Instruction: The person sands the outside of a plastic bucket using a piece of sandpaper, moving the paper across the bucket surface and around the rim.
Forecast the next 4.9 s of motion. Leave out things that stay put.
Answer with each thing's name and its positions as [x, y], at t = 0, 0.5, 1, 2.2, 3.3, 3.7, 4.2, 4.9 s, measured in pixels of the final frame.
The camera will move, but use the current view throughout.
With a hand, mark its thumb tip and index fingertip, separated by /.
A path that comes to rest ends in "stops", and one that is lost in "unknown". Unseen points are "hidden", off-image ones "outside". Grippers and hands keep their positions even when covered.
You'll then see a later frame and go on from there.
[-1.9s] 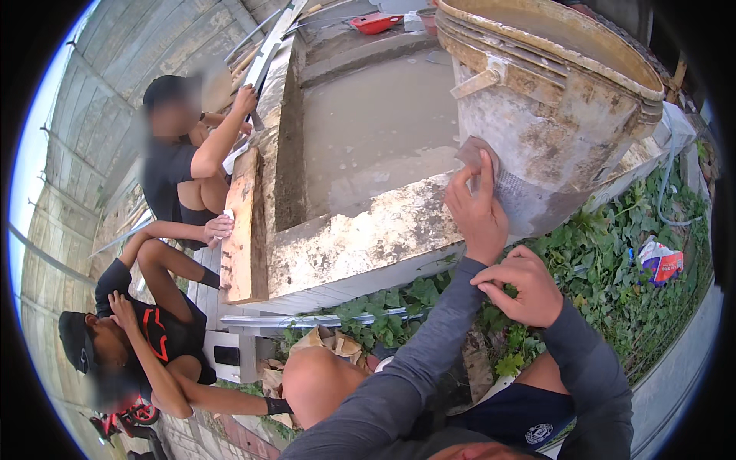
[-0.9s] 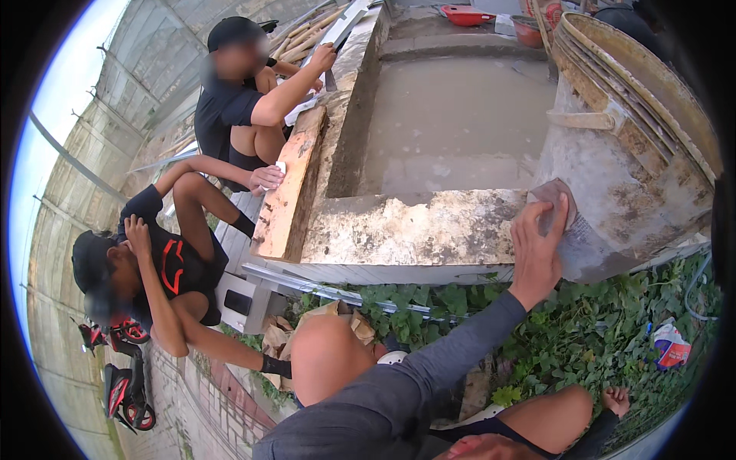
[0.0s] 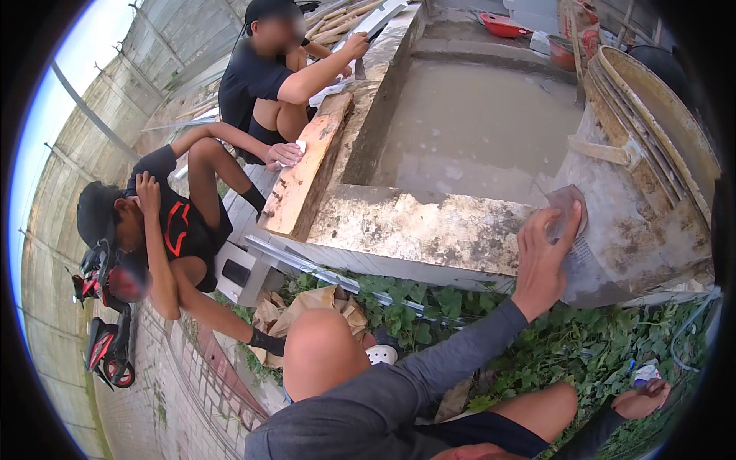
reddish-brown piece of sandpaper: [567, 210] [573, 215] [578, 214] [564, 193] [561, 173] [568, 183] [566, 189] [571, 191]
left hand: [553, 254]/[578, 203] [555, 262]/[581, 207] [563, 260]/[590, 204] [551, 256]/[562, 188] [550, 241]/[560, 176] [551, 248]/[561, 183] [547, 243]/[559, 181] [552, 247]/[565, 184]
right hand: [664, 392]/[662, 383] [456, 380]/[461, 369] [455, 370]/[451, 370] [467, 371]/[469, 371] [468, 361]/[469, 361] [462, 369]/[466, 369] [447, 381]/[453, 380] [451, 377]/[458, 376]

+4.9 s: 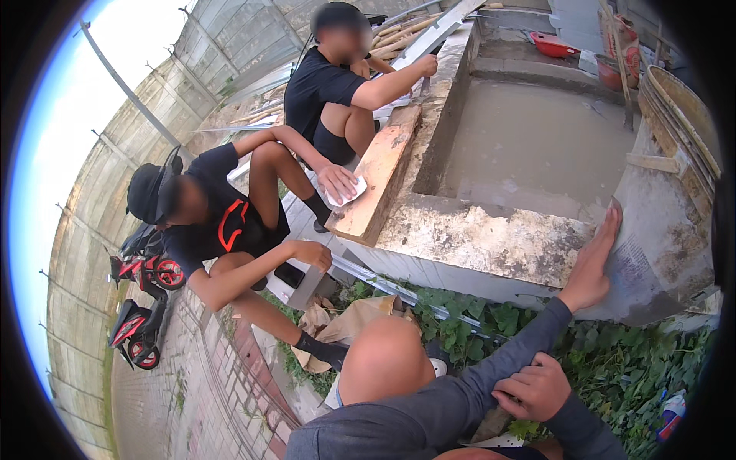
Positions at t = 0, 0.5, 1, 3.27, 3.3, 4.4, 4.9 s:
reddish-brown piece of sandpaper: [615, 208] [613, 215] [621, 215] [596, 224] [600, 231] hidden [507, 174]
left hand: [597, 265]/[610, 201] [621, 276]/[621, 225] [607, 256]/[609, 194] [594, 279]/[587, 226] [596, 285]/[590, 231] [627, 244]/[624, 235] [506, 143]/[495, 152]
right hand: [499, 391]/[506, 390] [510, 395]/[512, 390] [501, 390]/[505, 388] [473, 403]/[477, 396] [475, 403]/[479, 395] [563, 341]/[563, 334] [533, 324]/[530, 300]

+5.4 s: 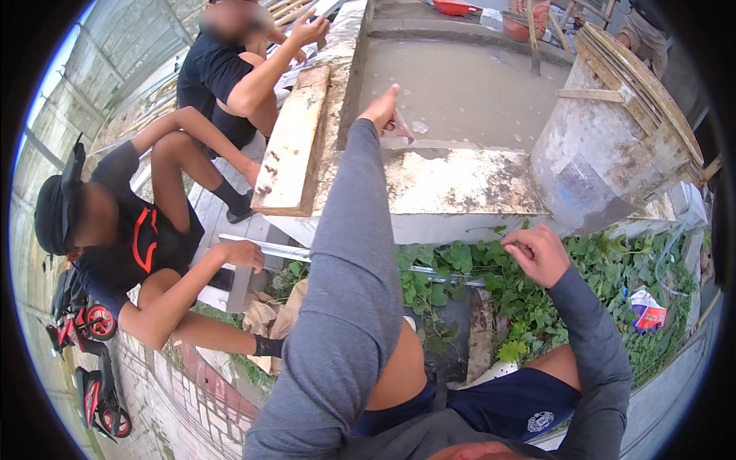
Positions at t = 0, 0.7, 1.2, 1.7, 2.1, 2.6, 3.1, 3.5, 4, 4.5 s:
reddish-brown piece of sandpaper: [399, 127] hidden hidden [407, 108] [404, 116] [408, 114] [500, 167] [537, 195] [576, 197] [620, 189]
left hand: [407, 84]/[407, 108] [439, 158]/[409, 117] [437, 154]/[409, 117] [427, 120]/[383, 99] [416, 124]/[382, 101] [413, 130]/[389, 98] [488, 180]/[495, 153] [518, 210]/[533, 185] [544, 113]/[548, 103] [594, 116]/[593, 91]
right hand: [513, 252]/[513, 247] [500, 261]/[497, 256] [512, 260]/[510, 255] [509, 266]/[507, 261] [506, 266]/[503, 261] [501, 265]/[499, 259] [526, 212]/[510, 207] [547, 200]/[533, 189] [580, 213]/[582, 185] [622, 207]/[620, 177]

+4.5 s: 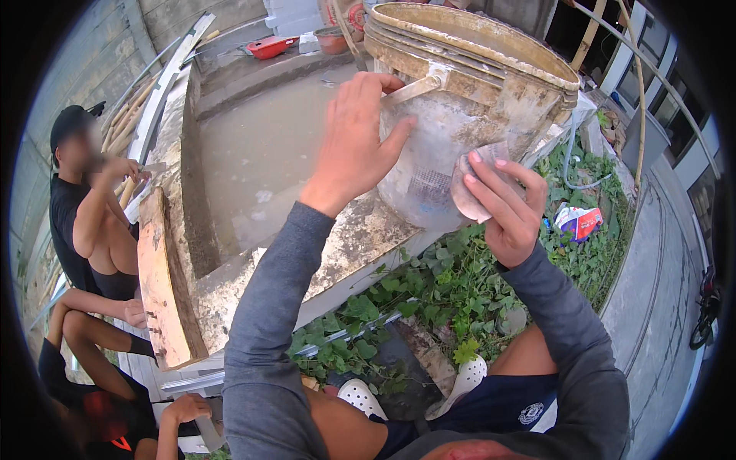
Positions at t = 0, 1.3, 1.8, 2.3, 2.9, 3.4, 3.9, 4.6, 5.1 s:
reddish-brown piece of sandpaper: [480, 182] [449, 123] [462, 128] [475, 126] [474, 150] [485, 158] [501, 149] [488, 146] [480, 148]
left hand: [414, 118]/[400, 90] [422, 134]/[402, 110] [424, 138]/[403, 111] [431, 136]/[410, 109] [416, 137]/[391, 114] [411, 141]/[387, 122] [408, 141]/[385, 119] [409, 143]/[389, 119] [405, 142]/[382, 120]
right hand: [491, 196]/[472, 170] [470, 142]/[450, 108] [481, 145]/[460, 112] [489, 143]/[466, 109] [492, 160]/[472, 127] [493, 170]/[481, 140] [502, 171]/[500, 142] [469, 175]/[479, 134] [494, 153]/[483, 117]

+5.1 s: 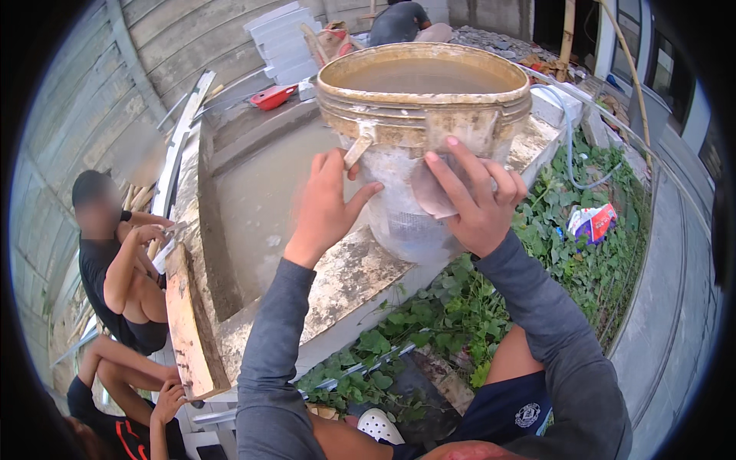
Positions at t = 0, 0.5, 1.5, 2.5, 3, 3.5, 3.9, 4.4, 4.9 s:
reddish-brown piece of sandpaper: [443, 184] [473, 201] [430, 237] [221, 384] [341, 305] [498, 170] [487, 161] [487, 173] [487, 172]
left hand: [379, 188]/[355, 171] [394, 187]/[365, 166] [394, 183]/[368, 163] [422, 158]/[400, 135] [400, 180]/[372, 162] [390, 187]/[362, 174] stops
right hand: [460, 184]/[437, 154] [463, 212]/[470, 164] [417, 237]/[412, 223] [200, 379]/[178, 318] [335, 301]/[325, 283] [498, 138]/[509, 143] [493, 127]/[500, 136] [496, 136]/[502, 141] [496, 137]/[503, 145]

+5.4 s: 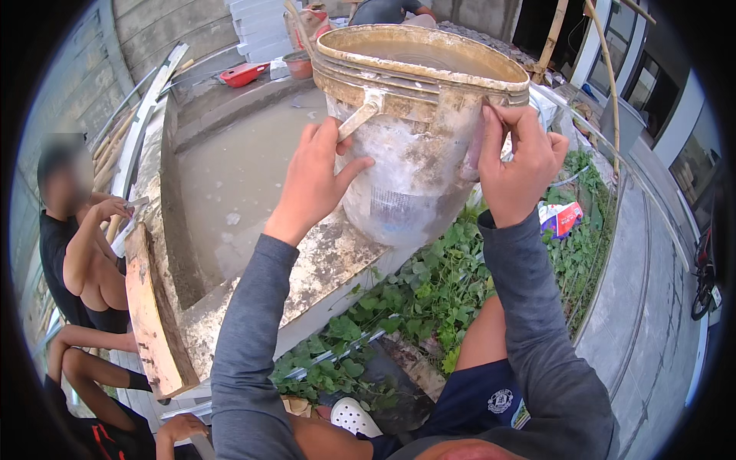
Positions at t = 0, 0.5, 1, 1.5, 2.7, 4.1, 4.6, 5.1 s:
reddish-brown piece of sandpaper: [477, 147] [468, 161] [412, 216] [371, 282] [397, 252] [451, 187] [460, 185] [445, 171]
left hand: [366, 161]/[338, 147] [362, 163]/[335, 147] [370, 163]/[343, 146] [376, 162]/[347, 122] [395, 247]/[378, 235] [368, 144]/[344, 133] [375, 140]/[349, 131] [371, 139]/[347, 131]
right hand: [486, 111]/[494, 121] [475, 130]/[483, 140] [412, 204]/[421, 205] [366, 272]/[366, 267] [388, 246]/[387, 238] [439, 173]/[443, 173] [442, 165]/[447, 168] [430, 156]/[437, 160]

